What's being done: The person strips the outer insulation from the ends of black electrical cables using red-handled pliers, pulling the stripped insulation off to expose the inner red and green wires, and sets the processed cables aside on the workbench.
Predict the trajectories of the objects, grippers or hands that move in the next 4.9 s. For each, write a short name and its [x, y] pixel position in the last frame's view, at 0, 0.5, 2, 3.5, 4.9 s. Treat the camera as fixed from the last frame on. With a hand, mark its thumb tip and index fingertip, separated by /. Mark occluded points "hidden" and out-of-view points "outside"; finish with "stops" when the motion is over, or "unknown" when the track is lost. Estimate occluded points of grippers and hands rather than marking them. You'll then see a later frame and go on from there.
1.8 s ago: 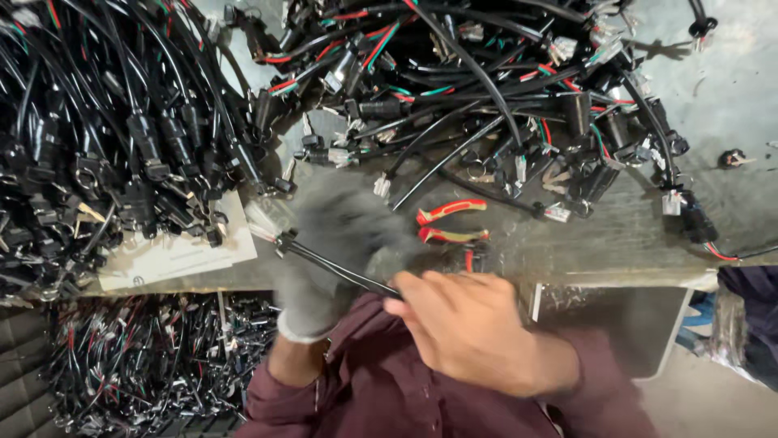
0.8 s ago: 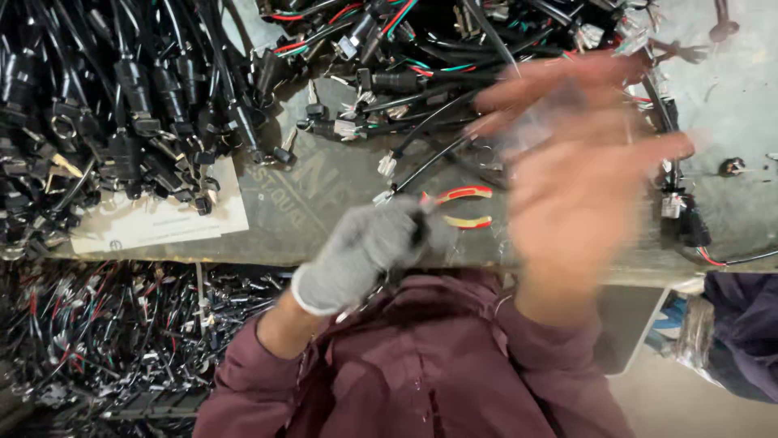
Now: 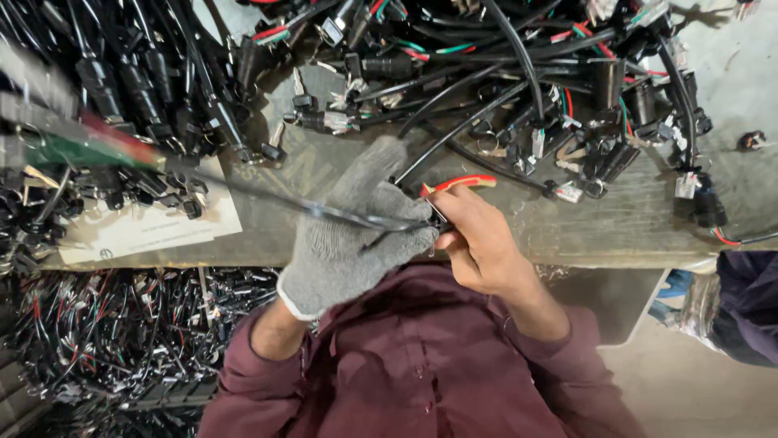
red and yellow pliers: [450, 190] [450, 190] [507, 219] [469, 247] [446, 167]
black cable with key switch: [274, 198] [324, 141] [481, 145] [518, 164] hidden
left hand: [424, 240]/[401, 172] [437, 238]/[443, 202] [396, 246]/[411, 218] [423, 257]/[420, 214] [318, 166]/[255, 98]
right hand: [448, 231]/[435, 198] [446, 231]/[439, 235] [460, 224]/[457, 194] [453, 251]/[476, 232] unknown

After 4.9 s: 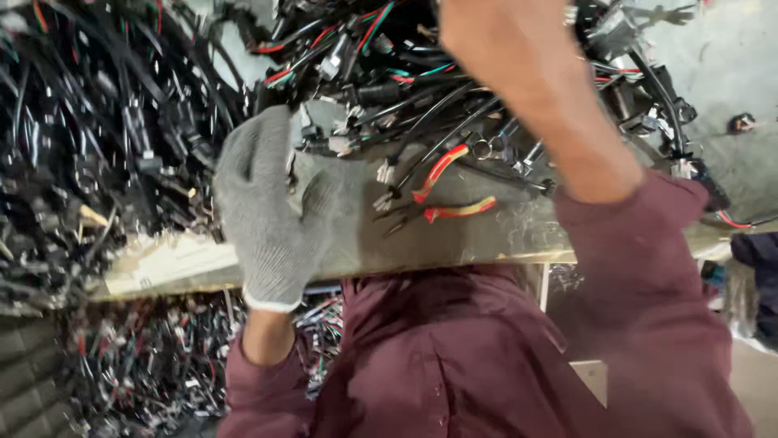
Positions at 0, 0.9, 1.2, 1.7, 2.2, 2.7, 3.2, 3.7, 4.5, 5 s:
black cable with key switch: hidden [385, 350] [361, 238] [533, 272] [386, 124] [279, 233] [290, 201] [380, 124] [382, 124] [442, 112]
left hand: [323, 177]/[267, 123] [418, 247]/[438, 229] [407, 230]/[425, 205] [522, 315]/[499, 260] [402, 225]/[417, 209] [419, 230]/[407, 206] [422, 225]/[391, 166] [434, 226]/[423, 178] [424, 224]/[430, 199] [378, 221]/[379, 193]

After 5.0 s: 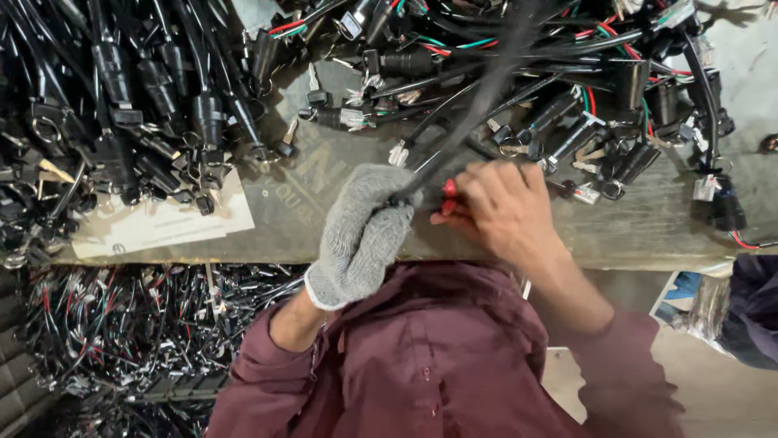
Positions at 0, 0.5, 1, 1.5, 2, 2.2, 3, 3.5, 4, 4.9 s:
red and yellow pliers: [450, 201] [471, 222] [469, 221] [474, 239] [466, 234] [469, 244] [480, 195] stops
black cable with key switch: [480, 109] [558, 173] [523, 146] [540, 160] [550, 161] [551, 243] hidden hidden hidden hidden
black cable with key switch: hidden hidden hidden hidden hidden hidden hidden [542, 131] [344, 383] [583, 368]
left hand: [392, 224]/[397, 194] [405, 262]/[411, 246] [442, 274]/[424, 198] [428, 256]/[423, 202] [441, 261]/[432, 189] [446, 309]/[463, 225] [261, 138]/[93, 70] [422, 221]/[409, 207] [419, 219]/[442, 197] [534, 389]/[552, 350]
right hand: [441, 219]/[462, 175] [446, 215]/[466, 198] [444, 227]/[455, 202] [450, 236]/[476, 217] [443, 244]/[464, 215] [439, 237]/[456, 221] unknown

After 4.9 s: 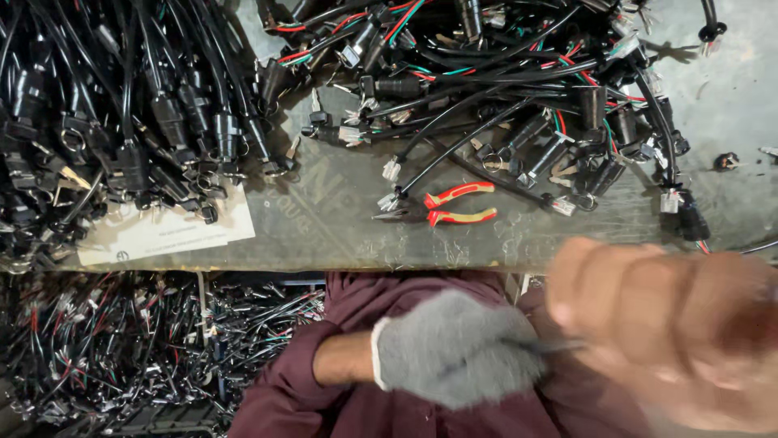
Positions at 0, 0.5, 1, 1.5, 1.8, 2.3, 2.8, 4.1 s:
red and yellow pliers: [440, 207] [440, 207] [440, 207] [440, 207] [440, 207] [440, 207] [445, 206] [455, 232]
black cable with key switch: [553, 346] [349, 162] [291, 207] [344, 137] [336, 153] [392, 171] [419, 111] [492, 150]
left hand: [514, 377]/[529, 340] [405, 226]/[412, 205] [424, 237]/[402, 186] [443, 231]/[431, 204] [443, 247]/[450, 200] [436, 246]/[442, 234] [394, 207]/[400, 182] [417, 255]/[406, 196]
right hand: [769, 362]/[687, 346] [432, 227]/[423, 197] [451, 235]/[440, 197] [449, 219]/[443, 209] [444, 234]/[420, 213] [431, 256]/[410, 226] [436, 232]/[451, 184] [427, 227]/[449, 212]

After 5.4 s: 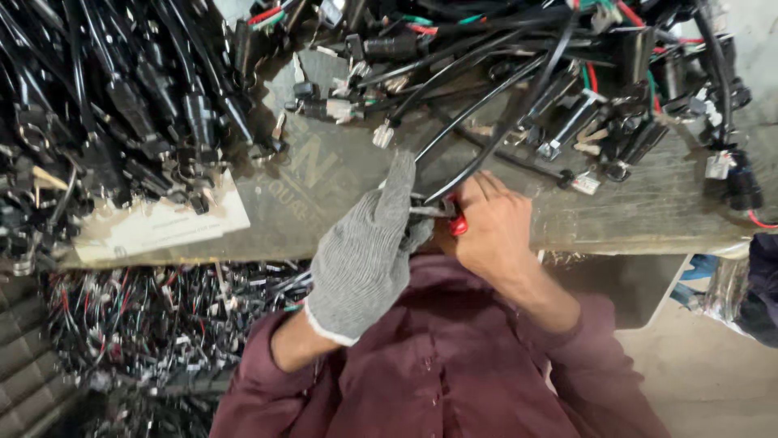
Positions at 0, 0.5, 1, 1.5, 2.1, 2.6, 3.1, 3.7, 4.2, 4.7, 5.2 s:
red and yellow pliers: [452, 215] [461, 155] stops
black cable with key switch: hidden hidden [469, 10] [544, 152] [390, 262] [593, 361] [360, 78] [306, 243] [297, 202] [374, 97] [320, 210]
left hand: [414, 230]/[404, 174] [273, 138]/[166, 74] [356, 167]/[303, 114] [418, 244]/[428, 205] [337, 252]/[363, 246] [536, 377]/[550, 348] [373, 188]/[397, 165] [415, 227]/[389, 193] [424, 236]/[405, 165] [456, 239]/[461, 174] [445, 250]/[452, 234]

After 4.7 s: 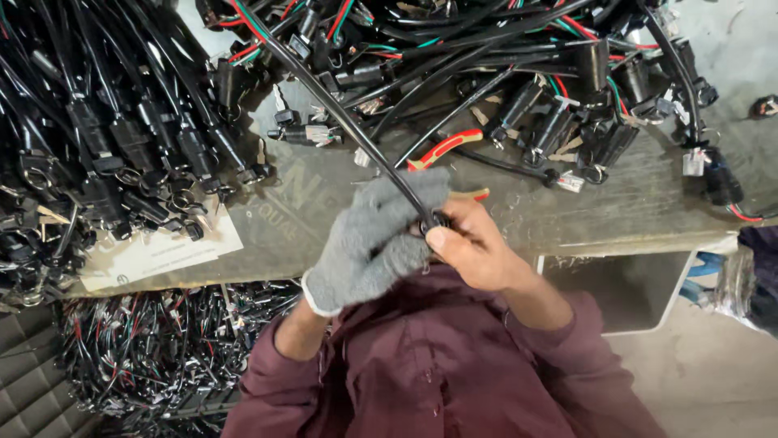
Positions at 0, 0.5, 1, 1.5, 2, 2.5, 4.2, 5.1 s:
red and yellow pliers: [441, 164] [441, 164] [418, 178] [514, 205] [431, 224] [441, 236] [425, 170] [425, 170]
black cable with key switch: [346, 124] [304, 232] [302, 106] [444, 133] [473, 136] [468, 133] hidden hidden
black cable with key switch: hidden hidden hidden hidden hidden hidden outside [346, 268]
left hand: [430, 253]/[430, 191] [420, 264]/[425, 248] [372, 214]/[365, 179] [380, 272]/[396, 227] [380, 267]/[385, 244] [393, 256]/[386, 212] [355, 162]/[270, 96] [326, 267]/[328, 272]
right hand: [429, 230]/[405, 214] [428, 269]/[395, 246] [404, 232]/[423, 169] [452, 223]/[452, 193] [415, 219]/[432, 203] [436, 248]/[447, 215] [492, 4]/[492, 4] [372, 277]/[382, 262]

